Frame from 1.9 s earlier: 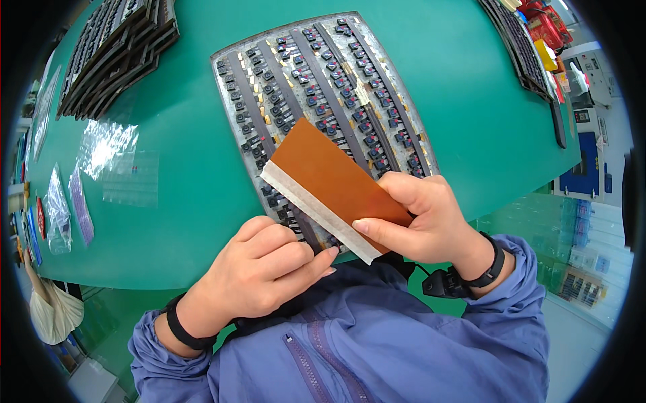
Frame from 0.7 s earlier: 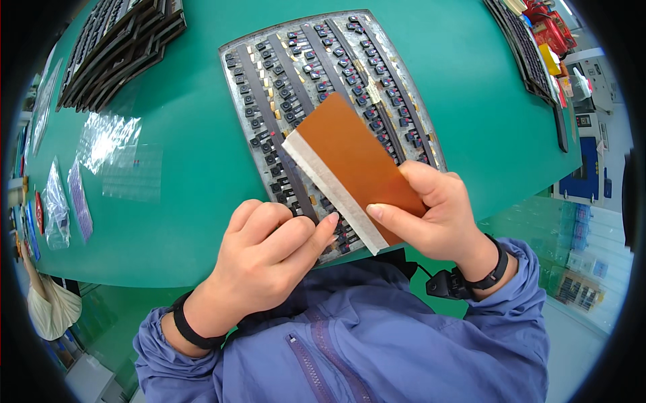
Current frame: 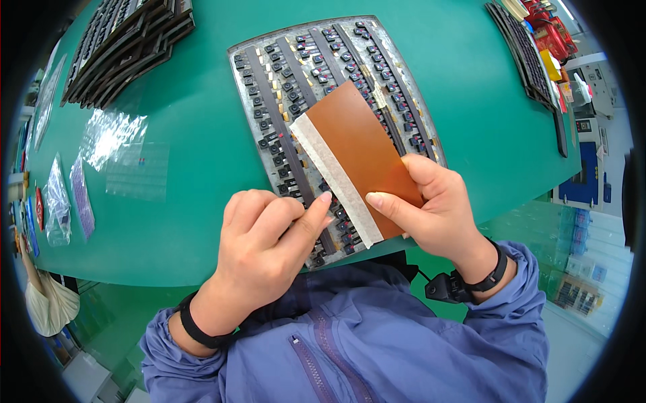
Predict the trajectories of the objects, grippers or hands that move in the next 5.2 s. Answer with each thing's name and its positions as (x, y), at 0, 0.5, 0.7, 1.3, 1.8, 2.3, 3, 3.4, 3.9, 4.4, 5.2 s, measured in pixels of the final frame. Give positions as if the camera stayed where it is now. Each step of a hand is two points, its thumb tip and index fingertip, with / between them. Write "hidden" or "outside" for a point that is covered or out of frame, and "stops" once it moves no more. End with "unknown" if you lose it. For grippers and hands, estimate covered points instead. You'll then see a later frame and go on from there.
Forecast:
brown card with white taped edge: (355, 163) (371, 168) (368, 171) (372, 164) (369, 159) (370, 158) (436, 190) (397, 210) (399, 213) (400, 165) (390, 177)
metal tray of camera modules: (334, 134) (334, 134) (334, 134) (334, 134) (334, 134) (334, 134) (355, 152) (357, 154) (357, 154) (353, 151) (360, 149)
left hand: (315, 226)/(325, 202) (315, 225)/(325, 202) (318, 227)/(328, 204) (321, 220)/(335, 199) (314, 205)/(325, 184) (312, 192)/(325, 168) (336, 241)/(346, 230) (338, 255)/(354, 242) (346, 253)/(357, 236) (322, 233)/(345, 214) (325, 218)/(340, 190)
right hand: (374, 198)/(379, 189) (387, 200)/(387, 187) (389, 206)/(389, 192) (386, 195)/(385, 183) (381, 192)/(384, 182) (380, 189)/(384, 179) (448, 230)/(437, 194) (417, 240)/(419, 227) (420, 240)/(424, 234) (423, 206)/(420, 187) (413, 204)/(416, 196)

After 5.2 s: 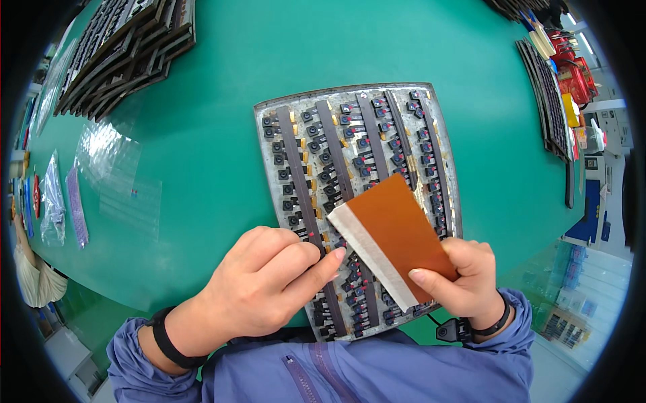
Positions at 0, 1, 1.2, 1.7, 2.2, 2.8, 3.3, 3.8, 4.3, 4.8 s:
brown card with white taped edge: (393, 240) (398, 227) (393, 229) (395, 224) (397, 220) (466, 200) (384, 208) (292, 257) (221, 220) (216, 221)
clear sheet of red-tabbed stickers: (77, 206) (77, 206) (77, 206) (77, 206) (77, 206) (77, 206) (77, 206) (78, 206) (169, 266) (171, 268)
left hand: (320, 276)/(339, 255) (310, 265)/(331, 236) (314, 261)/(328, 232) (316, 249)/(327, 219) (316, 240)/(327, 209) (323, 232)/(322, 183) (142, 198)/(117, 165) (98, 223)/(91, 205) (212, 288)/(183, 252) (210, 285)/(180, 253)
right hand: (411, 272)/(416, 262) (413, 262)/(415, 249) (409, 262)/(410, 247) (409, 259)/(412, 247) (411, 252)/(411, 239) (474, 227)/(459, 189) (405, 267)/(393, 207) (322, 301)/(311, 258) (233, 255)/(239, 213) (230, 253)/(235, 226)

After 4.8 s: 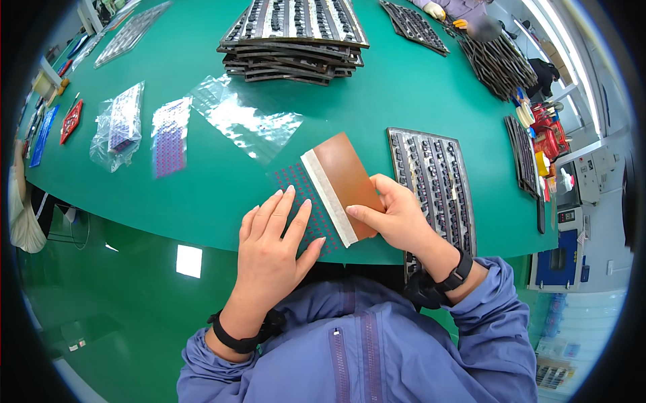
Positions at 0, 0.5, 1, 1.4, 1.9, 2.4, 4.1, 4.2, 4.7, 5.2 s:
brown card with white taped edge: (342, 187) (343, 189) (343, 189) (341, 190) (335, 187) (333, 186) (409, 137) (411, 133) (435, 125) (413, 127)
clear sheet of red-tabbed stickers: (306, 209) (306, 209) (305, 208) (308, 171) stops
left hand: (312, 241)/(306, 204) (315, 240)/(305, 207) (314, 236)/(304, 193) (307, 192)/(299, 162) (329, 264)/(333, 231) (314, 246)/(318, 204) (381, 198)/(407, 185) (383, 196)/(408, 183) (385, 197)/(405, 183) (384, 190)/(404, 176)
right hand: (351, 209)/(352, 194) (350, 212)/(352, 194) (349, 209)/(354, 193) (347, 209)/(353, 195) (343, 205)/(359, 198) (345, 215)/(361, 204) (415, 164)/(419, 146) (418, 159)/(423, 147) (441, 141)/(432, 130) (421, 154)/(426, 142)

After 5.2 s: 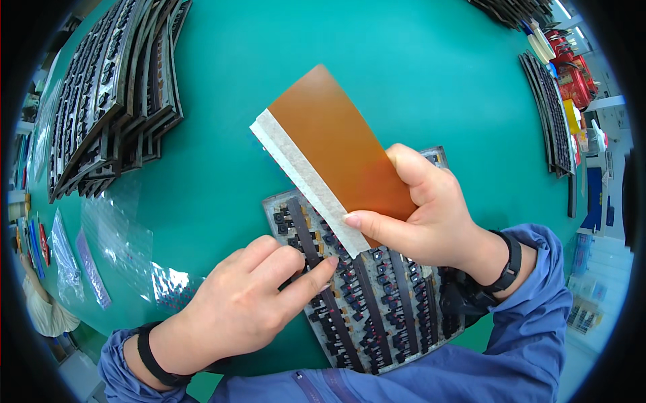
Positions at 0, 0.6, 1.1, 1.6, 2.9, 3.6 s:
brown card with white taped edge: (331, 159) (332, 157) (323, 158) (334, 150) (456, 245) (374, 319)
metal tray of camera modules: (367, 262) (367, 262) (367, 262) (367, 262) (374, 279) (389, 242)
left hand: (292, 294)/(326, 262) (295, 292)/(330, 257) (288, 289)/(320, 245) (289, 277)/(319, 231) (339, 384)/(331, 376) (337, 356)/(346, 358)
right hand: (352, 218)/(365, 184) (348, 221)/(348, 173) (346, 217)/(347, 168) (348, 203)/(351, 159) (478, 288)/(462, 232) (386, 344)/(391, 324)

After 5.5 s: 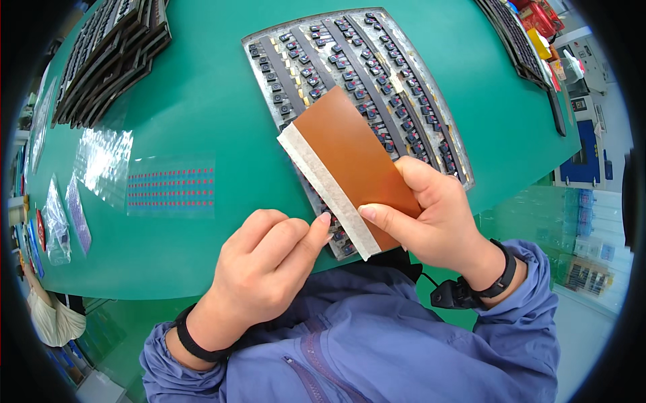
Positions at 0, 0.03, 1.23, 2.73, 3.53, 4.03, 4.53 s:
brown card with white taped edge: (346, 172) (346, 172) (346, 159) (367, 199) (366, 194) (367, 190) (359, 193)
left hand: (309, 244)/(321, 220) (308, 242)/(321, 219) (302, 214)/(308, 189) (319, 259)/(333, 239) (318, 247)/(323, 224) (316, 245)/(327, 221) (308, 235)/(312, 212)
right hand: (364, 209)/(380, 191) (365, 208)/(381, 191) (359, 193)/(368, 185) (391, 238)/(395, 217) (391, 235)/(395, 213) (389, 229)/(393, 208) (383, 231)/(387, 207)

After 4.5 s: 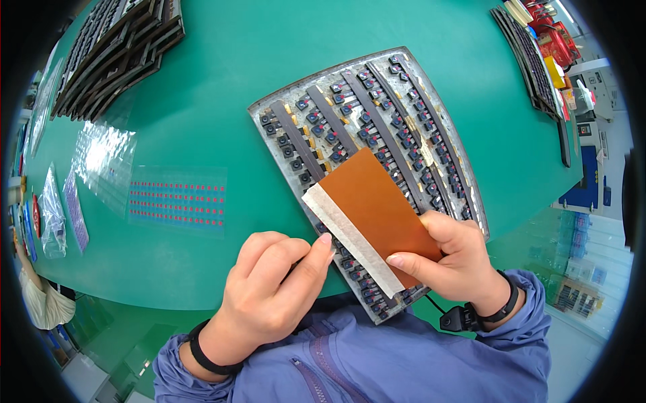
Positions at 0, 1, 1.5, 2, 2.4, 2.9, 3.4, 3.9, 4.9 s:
brown card with white taped edge: (370, 221) (374, 203) (375, 200) (373, 192) (375, 188) (382, 178) (339, 179) (244, 191) (251, 189)
clear sheet of red-tabbed stickers: (177, 198) (177, 198) (177, 198) (177, 198) (177, 198) (177, 198) (207, 231) (214, 238) (213, 246)
left hand: (316, 258)/(324, 239) (304, 247)/(318, 230) (306, 242)/(315, 217) (304, 228)/(306, 199) (300, 218)/(304, 188) (298, 207)/(296, 175) (244, 274)/(235, 235) (245, 274)/(204, 218) (248, 260)/(189, 196)
right hand: (391, 261)/(396, 237) (398, 237)/(402, 219) (397, 234)/(401, 220) (395, 225)/(398, 212) (396, 220)/(401, 207) (402, 210)/(397, 189) (361, 233)/(358, 193) (265, 226)/(295, 212) (270, 222)/(283, 202)

